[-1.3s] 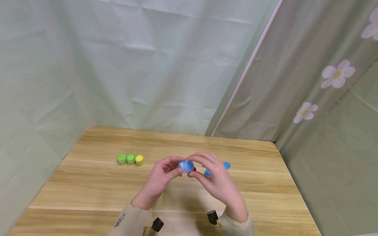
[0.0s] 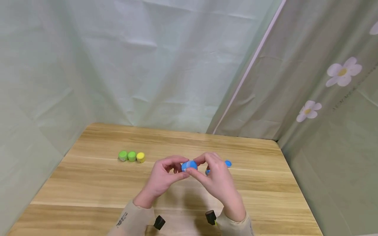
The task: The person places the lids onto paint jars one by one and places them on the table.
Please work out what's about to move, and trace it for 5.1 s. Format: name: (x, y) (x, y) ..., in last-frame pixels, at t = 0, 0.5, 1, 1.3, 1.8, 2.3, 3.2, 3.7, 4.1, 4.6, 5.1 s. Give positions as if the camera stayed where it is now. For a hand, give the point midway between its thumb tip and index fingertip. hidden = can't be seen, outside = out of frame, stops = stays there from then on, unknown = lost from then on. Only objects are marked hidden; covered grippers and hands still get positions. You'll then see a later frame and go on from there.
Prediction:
blue paint jar: (188, 167) (187, 166) (188, 165) (186, 161) (182, 160) (177, 159) (156, 154) (150, 156) stops
left hand: (181, 168) (181, 168) (182, 167) (180, 163) (177, 162) (173, 160) (152, 153) (145, 156) stops
right hand: (184, 169) (184, 166) (183, 165) (182, 160) (186, 157) (192, 155) stops

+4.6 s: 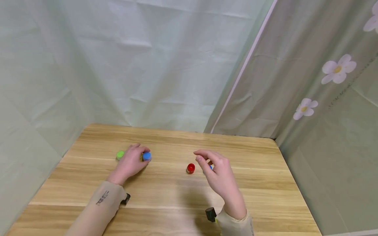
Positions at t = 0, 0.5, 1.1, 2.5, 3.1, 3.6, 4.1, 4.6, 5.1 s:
red paint jar: (190, 168) (190, 168) (190, 168) (190, 169) (190, 169) (187, 167) (178, 159) (174, 154) (174, 153)
left hand: (142, 156) (144, 154) (162, 159) (184, 169) (185, 170) (182, 168) (172, 161) (168, 156) (167, 156)
right hand: (188, 156) (189, 156) (203, 153) (231, 160) (230, 160) (230, 162) (220, 176) (217, 185) (216, 195)

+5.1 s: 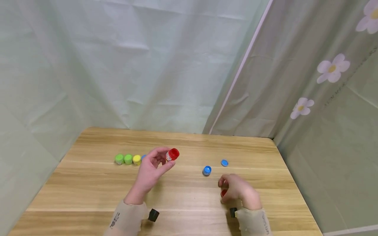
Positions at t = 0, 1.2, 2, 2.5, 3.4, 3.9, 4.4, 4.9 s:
red paint jar: (172, 155) (177, 156) (182, 159) (183, 159) (184, 161) stops
red jar lid: (224, 193) hidden (198, 152) (192, 156) (189, 160) stops
left hand: (166, 157) (170, 157) (174, 162) (175, 162) (175, 162) (176, 163) stops
right hand: (216, 195) (209, 166) (192, 157) (184, 156) (180, 162) (180, 162) (181, 165) (188, 156)

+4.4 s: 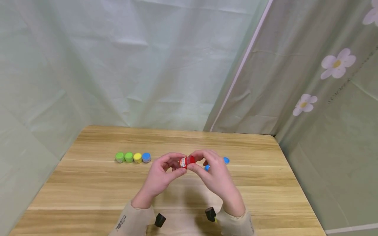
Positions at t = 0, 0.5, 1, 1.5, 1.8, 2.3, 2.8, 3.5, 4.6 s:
right hand: (182, 163) (188, 155) (183, 164) stops

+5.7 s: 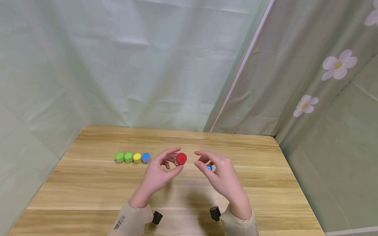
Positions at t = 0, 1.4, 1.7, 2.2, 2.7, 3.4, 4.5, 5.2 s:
red paint jar: (180, 159) (155, 158) stops
red jar lid: (182, 158) (156, 156) stops
blue paint jar: (209, 168) (209, 168) (209, 168) (209, 168) (209, 168) (209, 170) (184, 160) (174, 154)
left hand: (175, 159) (149, 157) (149, 157) (155, 154) (187, 166) (203, 171) (181, 161) (169, 155)
right hand: (188, 159) (190, 161) (188, 163) (193, 160) (213, 151) (224, 150) (218, 154) (216, 158)

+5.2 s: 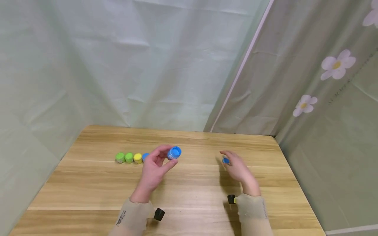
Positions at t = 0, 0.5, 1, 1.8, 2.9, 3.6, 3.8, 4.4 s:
blue paint jar: (174, 153) (175, 154) (173, 153) (187, 158) (191, 162) (196, 167) (195, 165) (194, 164)
blue jar lid: (226, 161) (226, 164) (226, 164) (208, 154) (197, 162) (201, 165) (200, 165) (199, 163)
left hand: (169, 155) (169, 156) (170, 155) (180, 158) (185, 164) stops
right hand: (216, 158) (217, 164) (217, 163) (201, 155) (190, 164) (195, 164) (195, 159) (192, 164)

